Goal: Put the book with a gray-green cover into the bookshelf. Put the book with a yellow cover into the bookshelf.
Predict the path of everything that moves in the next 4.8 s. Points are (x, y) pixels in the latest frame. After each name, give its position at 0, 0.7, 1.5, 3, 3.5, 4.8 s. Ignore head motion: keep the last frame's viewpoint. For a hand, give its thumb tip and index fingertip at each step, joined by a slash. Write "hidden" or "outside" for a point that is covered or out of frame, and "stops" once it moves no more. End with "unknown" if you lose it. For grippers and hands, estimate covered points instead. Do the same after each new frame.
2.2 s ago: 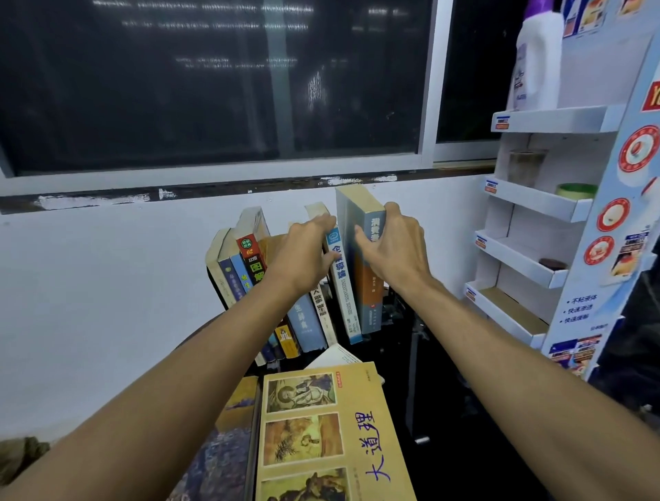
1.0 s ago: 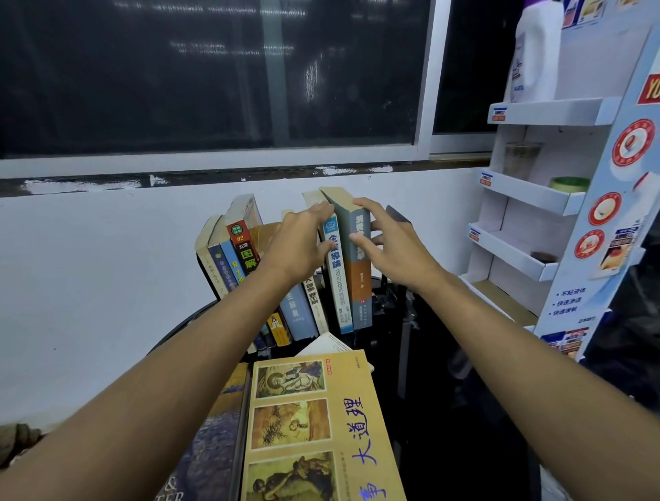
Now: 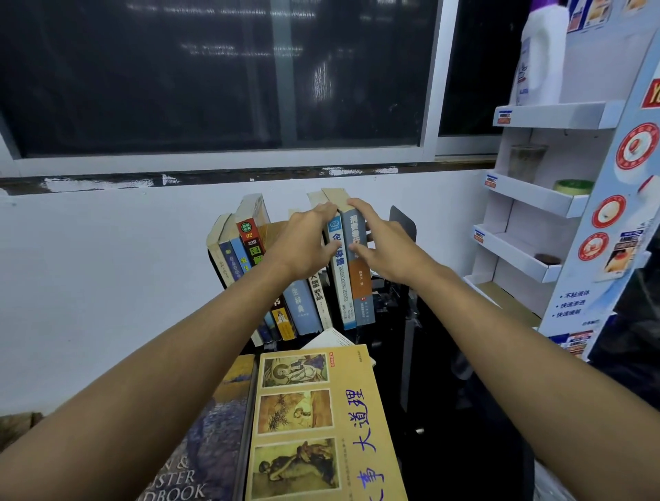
gray-green book with orange band: (358, 264) (356, 236) stops
yellow paperback book: (320, 429) (320, 429) (327, 432) (335, 363) (336, 343) (362, 379)
left hand: (340, 240)/(338, 219) (285, 342)/(285, 306) (270, 398)/(263, 363) (274, 350)/(274, 316) (257, 342)/(254, 301) (339, 456)/(333, 361)
right hand: (351, 243)/(351, 200) (352, 317)/(357, 280) (353, 392)/(359, 353) (375, 327)/(376, 295) (382, 315)/(387, 276) (313, 371)/(368, 305)

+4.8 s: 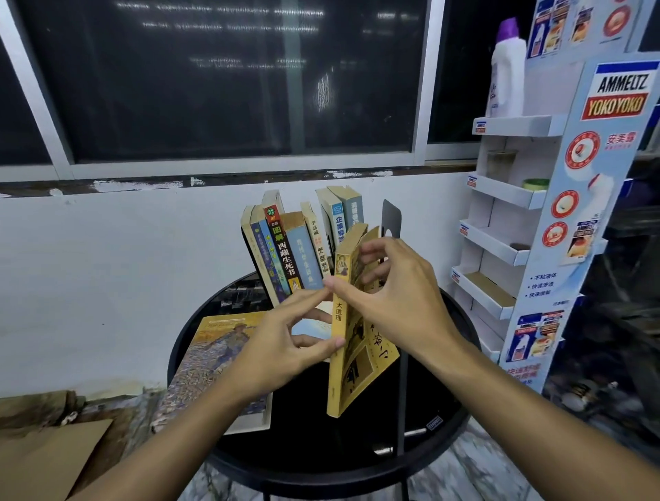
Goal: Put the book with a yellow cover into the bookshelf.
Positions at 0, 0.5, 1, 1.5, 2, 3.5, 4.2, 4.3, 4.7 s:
yellow paperback book: (359, 325) (371, 312) (388, 306) (413, 282) (408, 267) (372, 238) stops
left hand: (341, 339)/(337, 283) (392, 378)/(363, 302) (397, 356)/(375, 294) (363, 246)/(358, 208) (356, 218)/(356, 197) (352, 212)/(353, 196) (350, 212)/(349, 190) stops
right hand: (326, 274)/(358, 245) (385, 269)/(401, 262) (402, 255)/(419, 251) (429, 226)/(446, 229) (420, 211)/(434, 214) (368, 204)/(378, 207) (364, 215)/(362, 188) (365, 220)/(360, 189) (366, 222)/(360, 188)

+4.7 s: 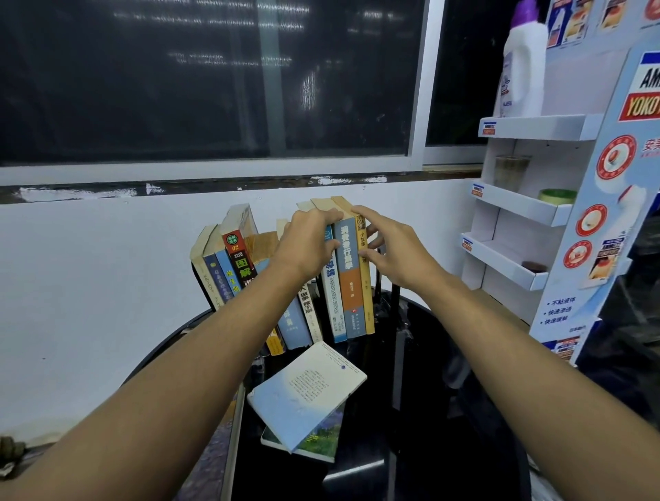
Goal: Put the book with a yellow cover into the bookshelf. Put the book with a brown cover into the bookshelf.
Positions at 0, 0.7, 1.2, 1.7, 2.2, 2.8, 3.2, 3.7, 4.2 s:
thick brown hardcover book: (214, 460) (214, 460) (214, 460) (214, 460) (186, 466) (181, 449) (166, 389) (162, 382) (144, 397)
left hand: (338, 237)/(337, 207) (335, 273)/(329, 227) (223, 367)/(221, 317) (112, 464)/(113, 410) (126, 457)/(88, 495) (100, 463)/(93, 468) (49, 440)/(42, 377) (39, 459)/(10, 385) (34, 480)/(11, 394)
right hand: (360, 249)/(353, 205) (343, 271)/(352, 220) (250, 363)/(261, 317) (204, 428)/(233, 402) (201, 436)/(234, 440) (182, 421)/(199, 391) (170, 380)/(187, 317) (173, 386)/(198, 322) (61, 436)/(152, 330)

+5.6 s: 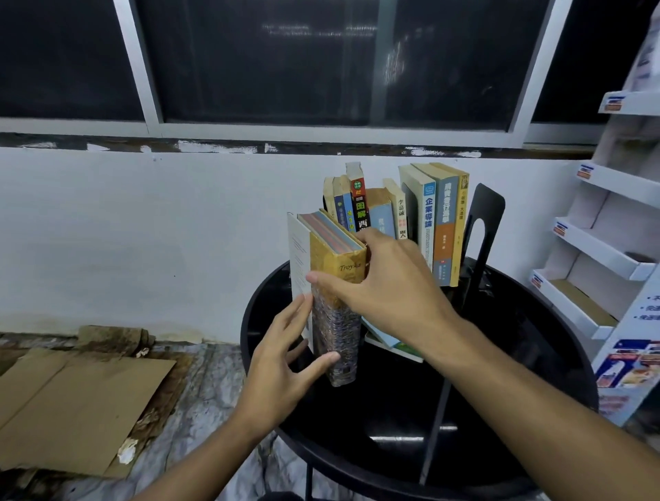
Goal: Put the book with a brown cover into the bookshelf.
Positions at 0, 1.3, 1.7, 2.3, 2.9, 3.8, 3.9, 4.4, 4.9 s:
thick brown hardcover book: (328, 300) (528, 308) (554, 307) (526, 258) (499, 214) (477, 215) (476, 217) (469, 227) (471, 232)
left hand: (336, 356)/(311, 291) (434, 226)/(441, 178) (460, 205)/(466, 159) (454, 191)/(460, 169) (449, 191)/(453, 166) stops
right hand: (306, 273)/(344, 244) (557, 247)/(597, 265) (579, 252)/(614, 271) (543, 200)/(578, 216) (508, 153)/(542, 168) (483, 172)/(507, 171) (480, 176)/(501, 177) (465, 186)/(487, 187) (466, 195)/(475, 176)

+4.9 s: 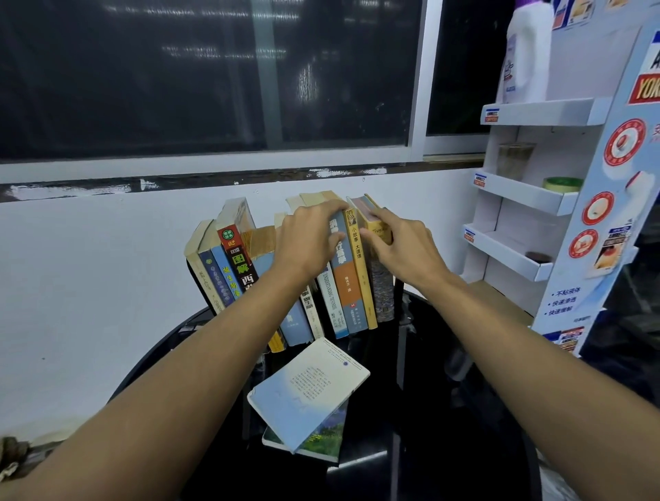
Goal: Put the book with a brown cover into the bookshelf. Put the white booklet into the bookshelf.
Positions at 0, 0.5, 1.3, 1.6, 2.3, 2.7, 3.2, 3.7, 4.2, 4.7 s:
white and pale blue booklet: (308, 393) (308, 393) (308, 393) (308, 393) (308, 392) (314, 397) (313, 392) (311, 392) (312, 378) (333, 362)
left hand: (347, 228)/(345, 198) (353, 230)/(355, 198) (354, 235)/(353, 202) (348, 298)/(343, 260) (291, 393)/(285, 357) (286, 403)/(288, 377) (295, 374)/(290, 354) (305, 369)/(303, 357) (299, 353)/(302, 331) (309, 315)/(305, 283)
right hand: (364, 229)/(371, 204) (376, 230)/(367, 210) (385, 246)/(379, 212) (371, 291)/(371, 265) (348, 400)/(358, 376) (348, 387)/(355, 361) (351, 371)/(363, 354) (339, 366)/(349, 359) (350, 337)/(358, 331) (350, 319)/(361, 314)

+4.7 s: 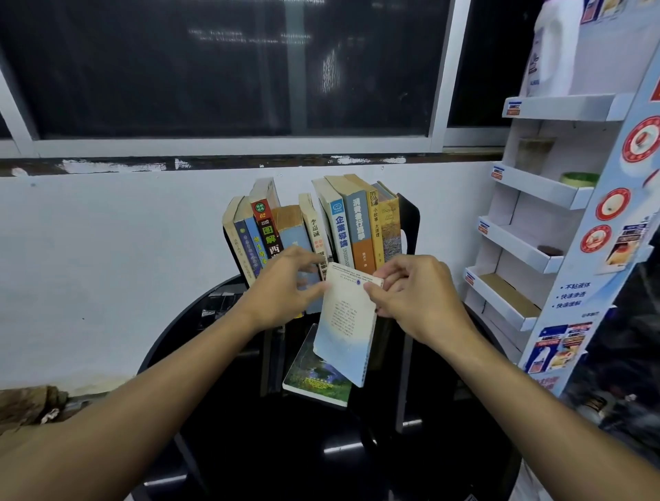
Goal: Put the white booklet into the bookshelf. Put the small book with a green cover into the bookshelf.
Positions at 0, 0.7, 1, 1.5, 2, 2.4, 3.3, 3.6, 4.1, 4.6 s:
white and pale blue booklet: (348, 322) (356, 301) (348, 282) (335, 265) stops
left hand: (328, 282)/(326, 254) (317, 239)/(310, 219) (305, 233)/(306, 218) (300, 236)/(304, 230) (304, 238)/(306, 232) (302, 237)/(306, 230) (305, 238)/(306, 219) (307, 254)/(312, 236) (303, 344)/(298, 336) (308, 352)/(306, 343)
right hand: (365, 285)/(375, 282) (365, 261)/(374, 262) (354, 242)/(364, 243) (332, 222)/(339, 223) (326, 239)/(330, 241) (320, 256)/(322, 248) (328, 260)/(320, 245) (338, 272)/(340, 258) (352, 355)/(371, 335) (340, 362)/(360, 336)

